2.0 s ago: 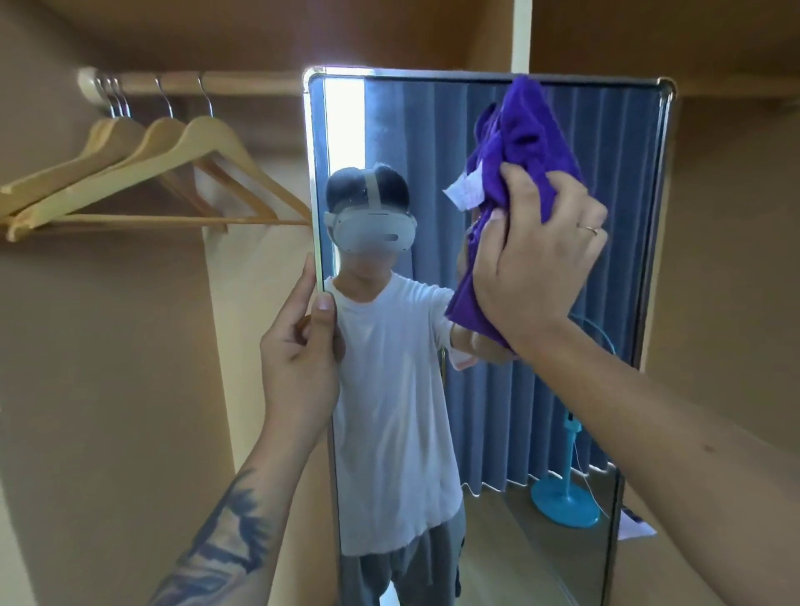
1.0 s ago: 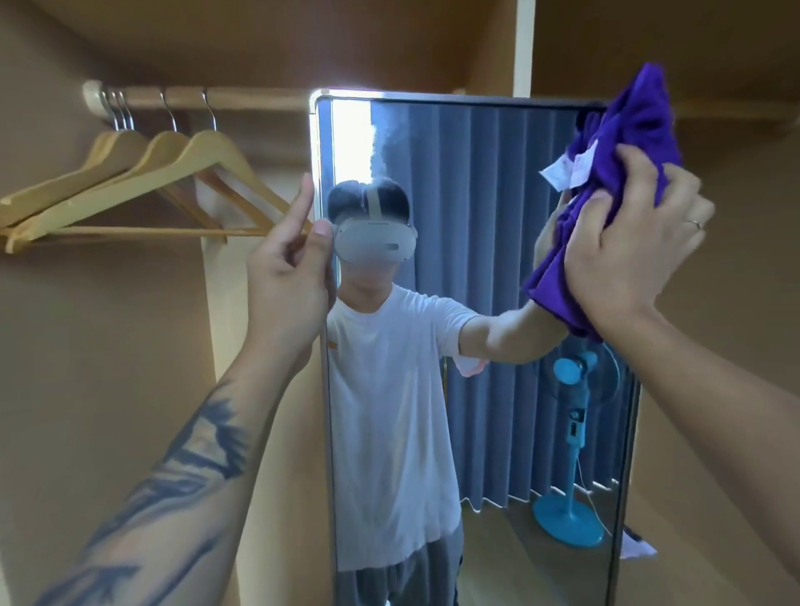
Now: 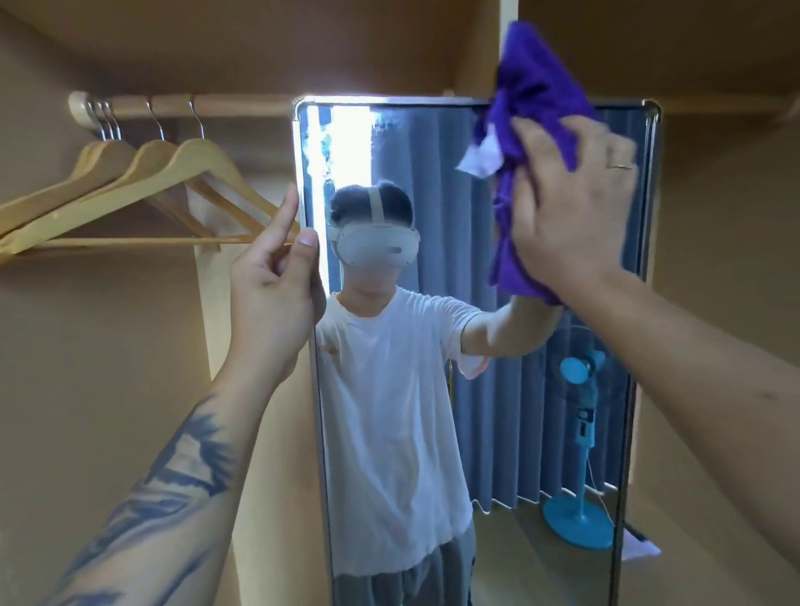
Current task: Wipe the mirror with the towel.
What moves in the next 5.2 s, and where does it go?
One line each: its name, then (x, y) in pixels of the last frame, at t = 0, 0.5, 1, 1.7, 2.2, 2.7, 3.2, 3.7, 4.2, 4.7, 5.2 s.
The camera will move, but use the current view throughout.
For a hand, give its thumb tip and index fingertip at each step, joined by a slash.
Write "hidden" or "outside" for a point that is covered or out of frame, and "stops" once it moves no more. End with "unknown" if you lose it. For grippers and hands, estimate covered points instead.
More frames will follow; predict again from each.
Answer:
purple towel: (531, 137) (559, 182) (339, 207) (587, 238) (409, 251) (367, 296) (300, 318) (296, 215) (309, 345) (317, 285) (312, 427)
left hand: (308, 235)/(293, 189) (307, 235)/(292, 185) (310, 261)/(324, 231) (303, 265)/(290, 220) (308, 272)/(290, 223) (305, 299)/(304, 258) (285, 195)/(285, 155) (256, 114)/(266, 108) (291, 250)/(300, 237) (302, 201)/(303, 189) (309, 351)/(321, 350)
right hand: (526, 172)/(533, 121) (556, 204)/(577, 158) (346, 252)/(327, 210) (587, 265)/(595, 222) (392, 294)/(387, 252) (386, 318)/(360, 291) (299, 217)/(274, 217) (374, 135)/(394, 85) (372, 280)/(376, 215) (422, 292)/(434, 228) (419, 293)/(432, 231)

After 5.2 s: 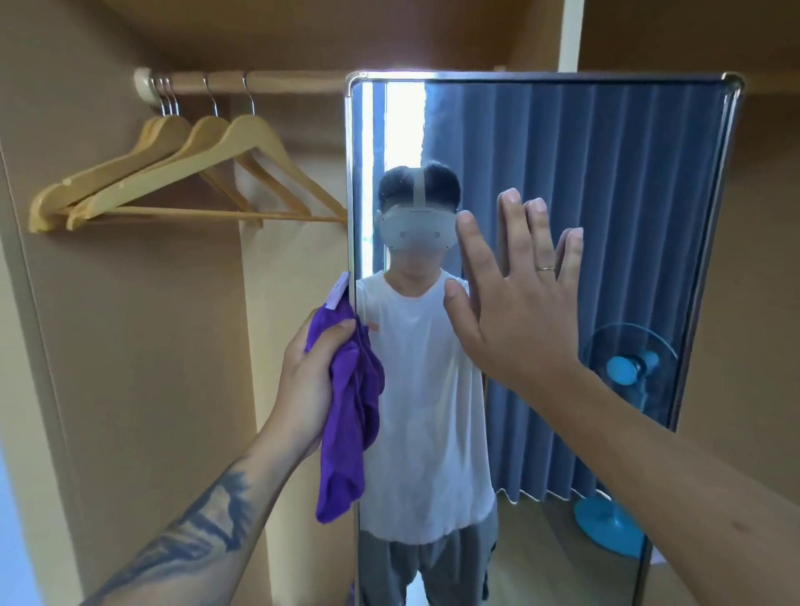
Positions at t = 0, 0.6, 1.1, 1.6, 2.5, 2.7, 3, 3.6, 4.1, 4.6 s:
purple towel: (349, 397) (359, 265) (360, 336) (362, 200) (375, 162) (367, 244) (365, 299) (357, 185) (368, 258) (366, 344)
left hand: (349, 324)/(360, 325) (359, 197)/(361, 193) (355, 261)/(360, 269) (359, 128)/(361, 131) (360, 106)/(370, 90) (359, 182)/(362, 181) (361, 234)/(369, 232) (352, 108)/(356, 88) (361, 174)/(360, 167) (358, 267)/(359, 246)

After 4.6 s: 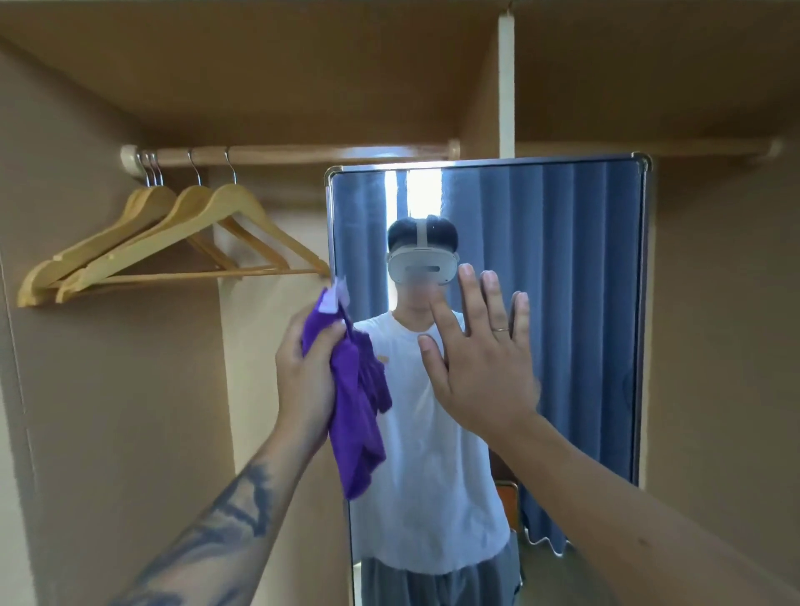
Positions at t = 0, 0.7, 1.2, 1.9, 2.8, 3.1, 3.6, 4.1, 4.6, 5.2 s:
purple towel: (351, 395) (348, 417) (349, 481) (349, 544) (356, 450) (356, 389) (365, 552) (357, 472) (354, 447) (359, 601)
left hand: (340, 324)/(341, 305) (338, 350)/(343, 346) (342, 404)/(347, 400) (345, 462)/(352, 460) (344, 376)/(348, 378) (341, 328)/(344, 328) (348, 471)/(357, 477) (340, 401)/(348, 402) (346, 380)/(351, 380) (354, 514)/(360, 497)
right hand: (432, 332)/(444, 280) (429, 342)/(443, 289) (418, 451)/(424, 393) (412, 490)/(427, 430) stops

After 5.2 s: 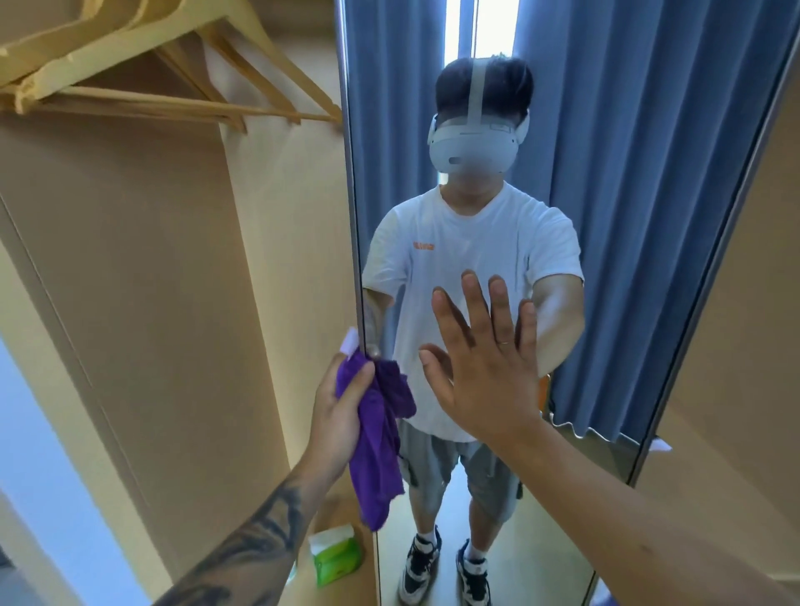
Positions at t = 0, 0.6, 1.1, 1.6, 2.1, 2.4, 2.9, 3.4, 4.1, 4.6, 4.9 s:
purple towel: (374, 435) (373, 399) (379, 455) (373, 512) (375, 441) (381, 549) (383, 472) (384, 460) (386, 487) (385, 533) (380, 486)
left hand: (370, 363)/(377, 350) (366, 327)/(374, 331) (363, 385)/(369, 371) (373, 448)/(373, 433) (371, 375)/(373, 373) (367, 476)/(382, 481) (355, 400)/(377, 411) (359, 387)/(375, 386) (374, 422)/(371, 422) (394, 527)/(376, 476) (387, 479)/(367, 426)
right hand: (432, 341)/(451, 287) (427, 382)/(448, 324) (410, 420)/(447, 360) (412, 430)/(451, 369) (414, 449)/(451, 388) (411, 461)/(451, 396) (410, 459)/(450, 394) (413, 453)/(447, 397) (410, 458)/(450, 397) (423, 492)/(455, 441) (415, 497)/(454, 449)

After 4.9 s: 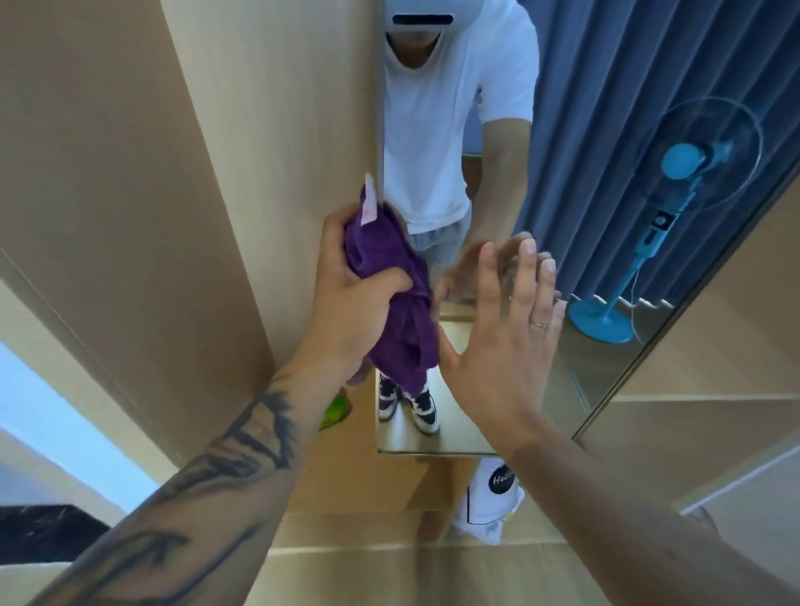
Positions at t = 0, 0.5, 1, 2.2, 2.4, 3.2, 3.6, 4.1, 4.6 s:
purple towel: (396, 295) (392, 381) (392, 412) (386, 403) (383, 367) (383, 364) (383, 431) (383, 423) (383, 383)
left hand: (406, 286)/(377, 218) (401, 366)/(385, 317) (400, 396)/(385, 353) (392, 389)/(388, 342) (387, 358)/(387, 312) (386, 357)/(379, 313) (388, 425)/(383, 382) (390, 410)/(381, 372) (385, 372)/(388, 335)
right hand: (434, 317)/(498, 248) (439, 364)/(484, 304) (435, 365)/(481, 308) (447, 367)/(481, 316) (445, 368)/(480, 316) (445, 364)/(481, 316) (443, 366)/(481, 319) (444, 368)/(481, 325) (444, 359)/(478, 318)

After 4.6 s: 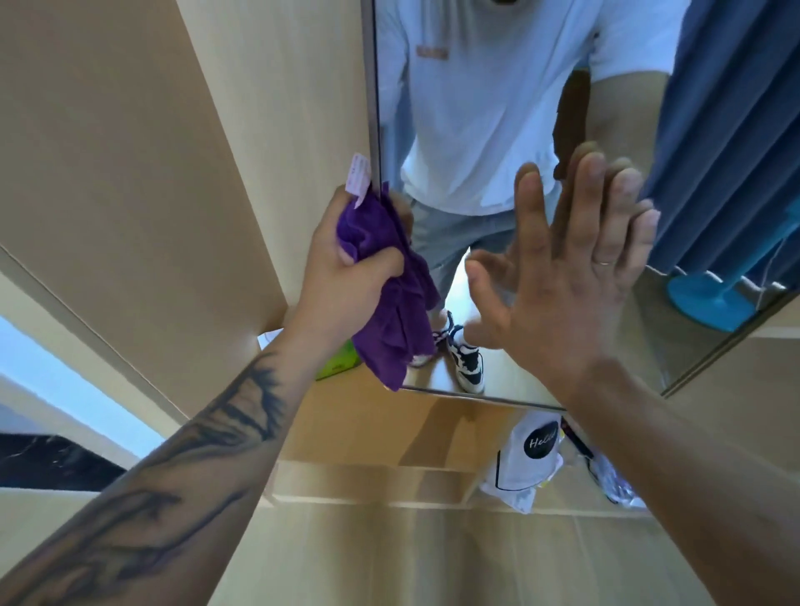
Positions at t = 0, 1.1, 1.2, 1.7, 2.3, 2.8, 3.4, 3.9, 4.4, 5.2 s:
purple towel: (389, 287) (391, 369) (389, 318) (383, 406) (391, 388) (389, 293) (387, 420) (395, 443) (392, 315) (386, 375)
left hand: (392, 271)/(397, 213) (398, 332)/(393, 303) (396, 288)/(391, 224) (392, 390)/(399, 331) (390, 358)/(393, 311) (385, 257)/(371, 211) (390, 397)/(389, 363) (395, 421)/(391, 364) (385, 285)/(379, 244) (388, 348)/(392, 301)
right hand: (482, 251)/(544, 175) (482, 313)/(525, 260) (483, 316)/(522, 263) (478, 323)/(521, 266) (484, 319)/(525, 267) (483, 314)/(526, 265) (481, 310)/(522, 265) (481, 309)/(523, 266) (481, 318)/(523, 266) (461, 360)/(501, 315)

